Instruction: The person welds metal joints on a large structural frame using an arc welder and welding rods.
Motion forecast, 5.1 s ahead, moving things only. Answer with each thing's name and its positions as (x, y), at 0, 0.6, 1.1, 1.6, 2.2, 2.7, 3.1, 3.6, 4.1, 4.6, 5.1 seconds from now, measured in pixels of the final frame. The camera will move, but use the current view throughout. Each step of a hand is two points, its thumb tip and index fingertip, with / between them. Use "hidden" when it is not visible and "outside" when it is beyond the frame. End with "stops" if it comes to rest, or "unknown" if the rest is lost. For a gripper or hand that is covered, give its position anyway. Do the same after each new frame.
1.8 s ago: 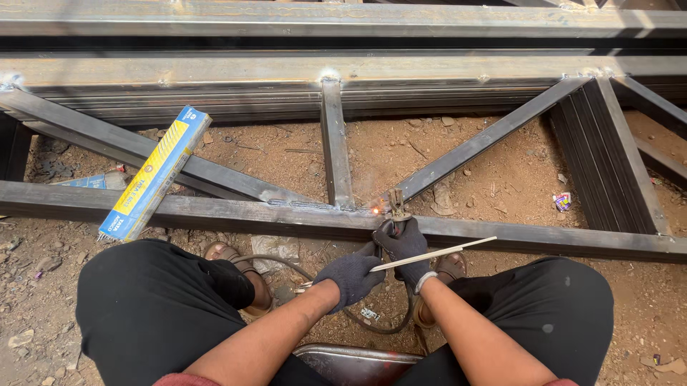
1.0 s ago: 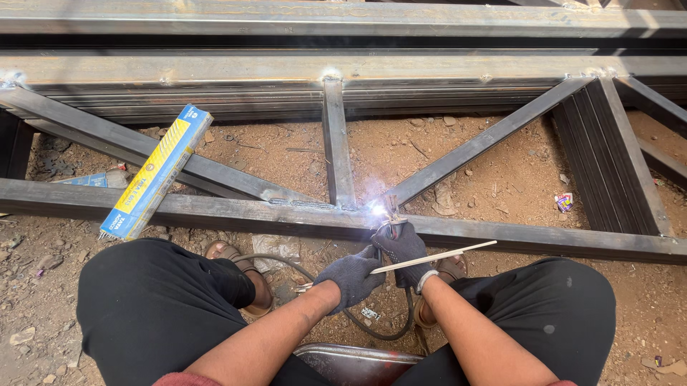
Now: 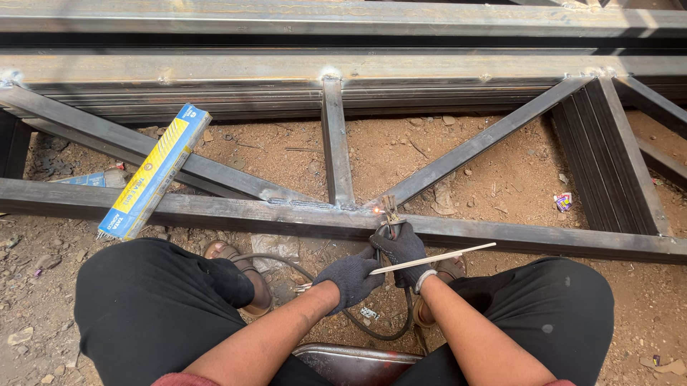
electrode holder with black handle and cable: (392, 225) (423, 234) (484, 237) (517, 249) (520, 219) (462, 217) (471, 240) (438, 241) (436, 240) (442, 241) (442, 241)
bunch of spare welding rods: (407, 264) (414, 226) hidden hidden (304, 166) (327, 183) (290, 167) (317, 176) (319, 167) (323, 174) (311, 205)
single welding rod: hidden hidden hidden hidden hidden hidden (309, 165) (335, 178) (332, 175) (316, 186) (344, 189)
left hand: (382, 279)/(376, 277) (383, 252)/(383, 232) unknown
right hand: (372, 239)/(397, 233) (428, 206)/(424, 212) (505, 219)/(493, 221) (516, 249)/(511, 245) (497, 232)/(518, 222) (443, 245)/(467, 221) (456, 255)/(461, 231) (448, 261)/(438, 223) (445, 262)/(430, 225) (438, 258)/(434, 230) (433, 258)/(433, 235)

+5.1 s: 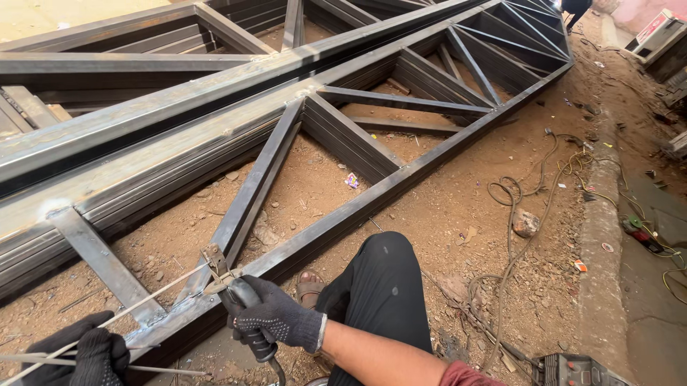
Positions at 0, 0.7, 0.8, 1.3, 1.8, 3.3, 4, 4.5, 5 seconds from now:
electrode holder with black handle and cable: (238, 295) (248, 287) (259, 277) (311, 285) (278, 294) stops
bunch of spare welding rods: (86, 363) (100, 338) (86, 335) (236, 323) (255, 331) stops
single welding rod: (107, 322) (116, 316) (105, 303) (246, 263) (206, 281) (220, 290) (221, 288) (221, 286) (229, 282)
left hand: (106, 320)/(111, 310) (127, 312)/(136, 309) (118, 318)/(124, 317) (239, 345)/(238, 341) (263, 342)/(262, 332) (268, 350)/(268, 337) (267, 346)/(267, 337) stops
right hand: (236, 317)/(231, 295) (248, 309)/(239, 284) (259, 288)/(251, 275) (299, 310)/(314, 274) (266, 330)/(283, 280) (273, 337)/(293, 288) (273, 334)/(291, 284) stops

